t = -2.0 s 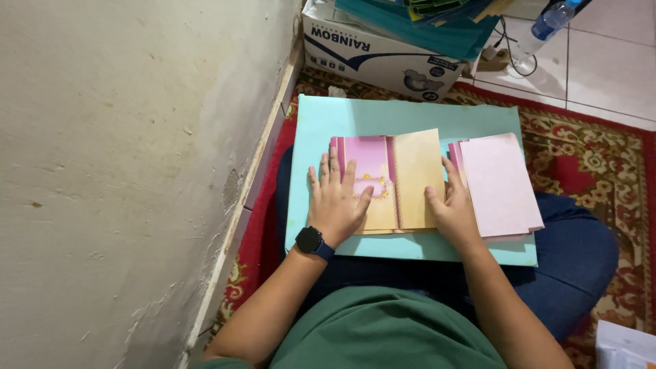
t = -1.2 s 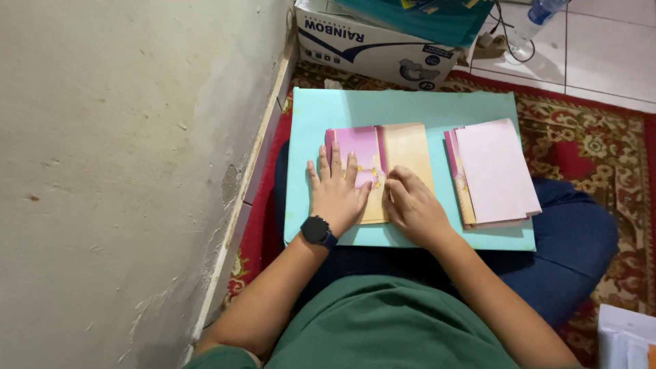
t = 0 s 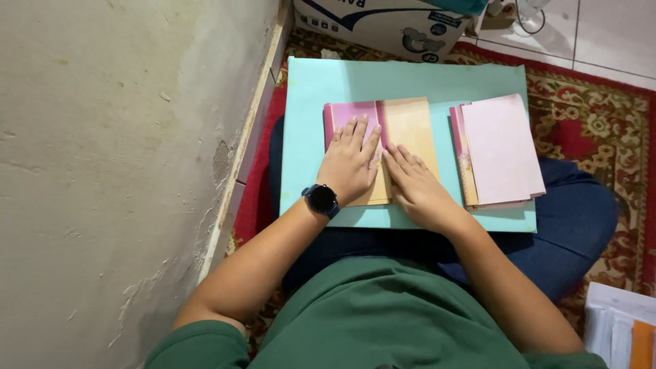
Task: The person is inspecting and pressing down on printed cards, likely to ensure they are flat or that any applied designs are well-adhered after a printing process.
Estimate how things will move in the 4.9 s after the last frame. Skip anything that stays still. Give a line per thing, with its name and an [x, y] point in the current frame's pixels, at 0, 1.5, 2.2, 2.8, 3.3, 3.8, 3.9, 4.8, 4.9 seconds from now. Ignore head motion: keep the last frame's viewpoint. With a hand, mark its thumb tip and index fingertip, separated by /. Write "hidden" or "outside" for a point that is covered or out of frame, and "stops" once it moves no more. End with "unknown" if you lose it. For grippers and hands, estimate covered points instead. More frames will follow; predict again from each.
pink and gold printed card: [382, 152] [383, 159] [389, 153] [384, 150] [382, 150] [385, 155] [385, 154] [378, 159] [373, 162]
left hand: [373, 158]/[378, 125] [376, 165]/[379, 131] [379, 122]/[382, 117] [394, 163]/[401, 134] [392, 139]/[386, 105] [391, 136]/[396, 111] [389, 133]/[394, 106] [373, 124]/[364, 102] [324, 131]/[306, 104]
right hand: [397, 190]/[384, 152] [393, 167]/[383, 137] [388, 200]/[391, 164] [395, 186]/[401, 151] [384, 213]/[396, 157] [387, 210]/[396, 166] [387, 210]/[396, 167] [385, 214]/[397, 169] [397, 197]/[411, 162]

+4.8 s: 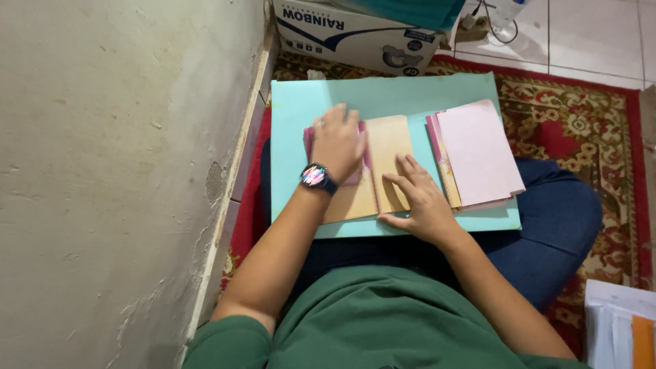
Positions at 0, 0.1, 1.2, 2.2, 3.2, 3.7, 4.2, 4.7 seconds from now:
pink and gold printed card: [367, 168] [362, 171] [388, 172] [381, 167] [358, 166] [360, 164] [360, 166] [364, 170]
stack of opened pink and gold cards: [363, 170] [363, 170] [388, 172] [381, 167] [358, 168] [360, 167] [360, 166] [364, 170]
left hand: [360, 135]/[350, 115] [314, 145]/[295, 121] [346, 176]/[331, 162] [341, 173]/[338, 164] [368, 184]/[365, 155] [370, 184]/[364, 157] [368, 185]/[364, 158] [352, 175]/[354, 159]
right hand: [378, 221]/[386, 176] [388, 203]/[399, 169] [432, 171]/[433, 158] [405, 184]/[409, 166] [373, 168]/[364, 146] [376, 170]/[363, 145] [439, 182]/[475, 161] [517, 161]/[512, 149]

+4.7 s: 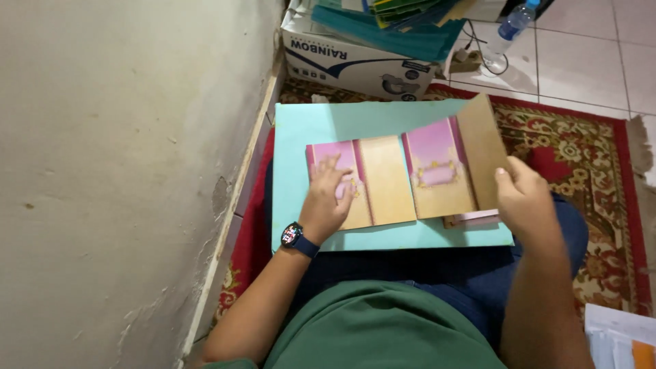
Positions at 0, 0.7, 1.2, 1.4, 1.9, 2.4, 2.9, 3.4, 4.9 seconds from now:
pink and gold printed card: [457, 162] [364, 176] [358, 179] [358, 179] stops
left hand: [350, 189]/[351, 173] [317, 177]/[306, 154] [336, 189]/[319, 163] [336, 189]/[318, 163] [337, 189]/[318, 163] [337, 188]/[318, 163] [341, 190]/[318, 163] [349, 194]/[318, 163] [374, 186]/[366, 158]
right hand: [502, 175]/[498, 165] [409, 189]/[416, 162] [400, 189]/[407, 161] [400, 191]/[407, 162] [401, 191]/[407, 163] [399, 191]/[406, 164] [368, 202]/[361, 184] [361, 200]/[360, 171] [377, 189]/[377, 159]

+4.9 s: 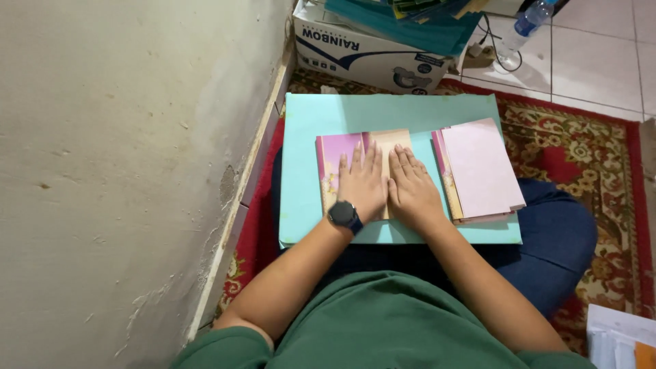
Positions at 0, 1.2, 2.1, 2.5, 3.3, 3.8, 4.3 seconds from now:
mint green lap board: [398, 168] [397, 177] [403, 182] [399, 182] [402, 178] [410, 176] [417, 166]
left hand: [386, 179]/[380, 151] [298, 169]/[297, 164] [299, 169]/[301, 158] [294, 180]/[296, 169] [302, 172]/[304, 167] [311, 153]/[312, 153] [311, 158]/[315, 160]
right hand: [390, 182]/[391, 152] [499, 184]/[491, 173] [512, 209]/[506, 190] [512, 207]/[507, 190] [507, 194]/[500, 184] [506, 208]/[498, 200] [513, 186]/[506, 180]

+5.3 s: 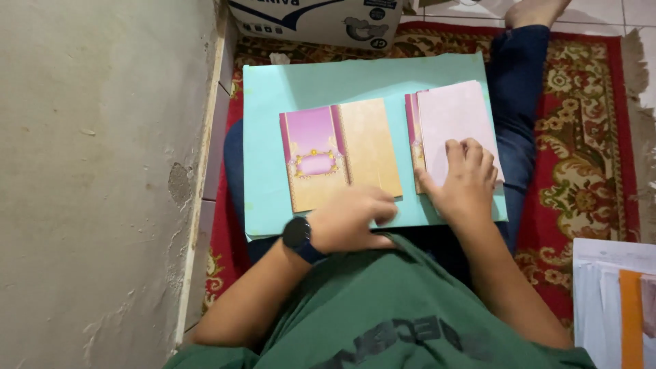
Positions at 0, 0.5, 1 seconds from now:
left hand: [386, 246]/[376, 225] [326, 176]/[322, 160] [325, 176]/[322, 162]
right hand: [417, 173]/[449, 147] [488, 156]/[483, 126] [428, 177]/[461, 141]

